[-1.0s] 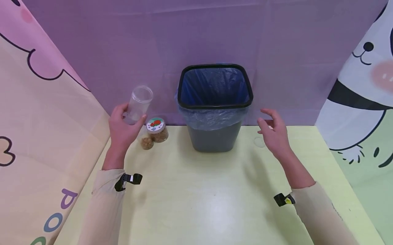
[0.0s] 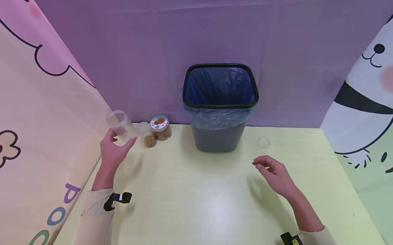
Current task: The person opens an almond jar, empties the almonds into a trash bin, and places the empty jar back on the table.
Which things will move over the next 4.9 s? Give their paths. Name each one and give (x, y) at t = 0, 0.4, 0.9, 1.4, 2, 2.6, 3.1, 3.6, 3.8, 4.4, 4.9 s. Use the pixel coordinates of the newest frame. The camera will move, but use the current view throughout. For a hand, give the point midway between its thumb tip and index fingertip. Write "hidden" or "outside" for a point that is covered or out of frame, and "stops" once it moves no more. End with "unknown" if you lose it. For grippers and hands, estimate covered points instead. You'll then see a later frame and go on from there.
empty clear plastic jar: (122, 127) (116, 132) (117, 131) (118, 136) (121, 138) (123, 141) stops
left hand: (126, 133) (122, 137) (122, 137) (122, 141) (124, 143) (125, 145) (122, 146) (130, 146) (138, 144) (145, 138) (145, 137)
right hand: (248, 162) (245, 167) (243, 173) (245, 173) (244, 173) (240, 172) (225, 170) (209, 172) (207, 173) (202, 175) (204, 176)

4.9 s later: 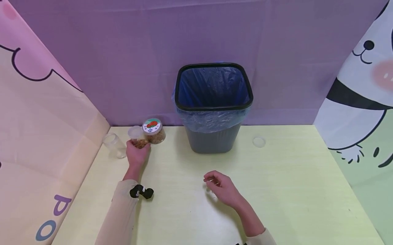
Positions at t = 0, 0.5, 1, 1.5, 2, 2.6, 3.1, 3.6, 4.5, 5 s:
tall clear jar of almonds: (138, 139) (138, 143) (144, 152) (157, 166) (171, 171) (190, 166) (200, 168) (204, 172) (209, 173) (207, 174)
translucent plastic jar lid: (135, 132) (135, 137) (140, 145) (158, 158) (178, 164) (199, 162) (210, 166) (214, 171) (226, 170) (225, 171)
left hand: (138, 141) (139, 145) (142, 154) (156, 166) (169, 170) (184, 166) (191, 166) (195, 172) stops
right hand: (200, 179) (207, 178) (215, 179) (229, 176) (232, 173) (222, 168) (216, 168) (210, 173) (219, 169) (217, 169)

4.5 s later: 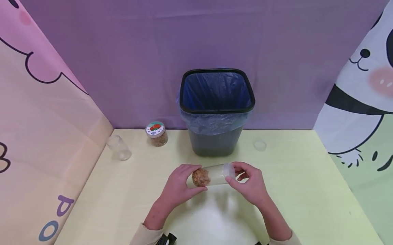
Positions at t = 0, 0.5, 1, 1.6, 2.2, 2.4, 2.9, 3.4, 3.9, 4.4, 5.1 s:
tall clear jar of almonds: (211, 175) (209, 176) (209, 178) (207, 179) (208, 179) (208, 180) (208, 181) (207, 181) stops
translucent plastic jar lid: (229, 171) (228, 173) (227, 176) (224, 177) (225, 177) (225, 177) (225, 179) (224, 179) (225, 180) stops
left hand: (199, 177) (197, 176) (197, 179) (194, 179) (195, 180) (195, 180) (195, 181) (195, 182) (194, 184) stops
right hand: (222, 170) (220, 171) (218, 174) (218, 170) (219, 177) (220, 177) (221, 172) (222, 181) (216, 180) (219, 178) (217, 182)

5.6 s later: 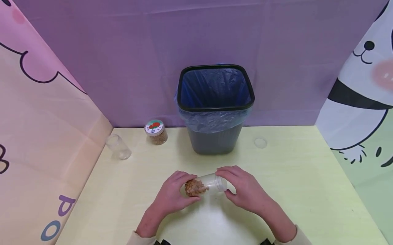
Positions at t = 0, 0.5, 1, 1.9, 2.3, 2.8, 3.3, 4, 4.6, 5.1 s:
translucent plastic jar lid: (222, 182) (221, 181) (222, 182) (231, 179) (244, 167) (258, 157) (273, 145) (284, 140) (280, 139) (276, 141)
right hand: (215, 180) (217, 178) (213, 183) (223, 175) (236, 165) (253, 156) (266, 145) (276, 139) (273, 138) (270, 140)

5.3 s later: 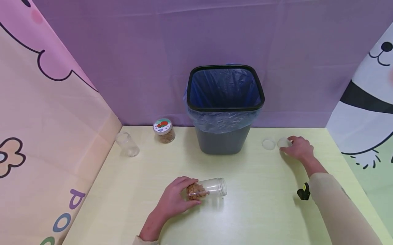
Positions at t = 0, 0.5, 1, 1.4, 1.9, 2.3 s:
right hand: (277, 142) (275, 144) (278, 133) (268, 113) (259, 97) (251, 92)

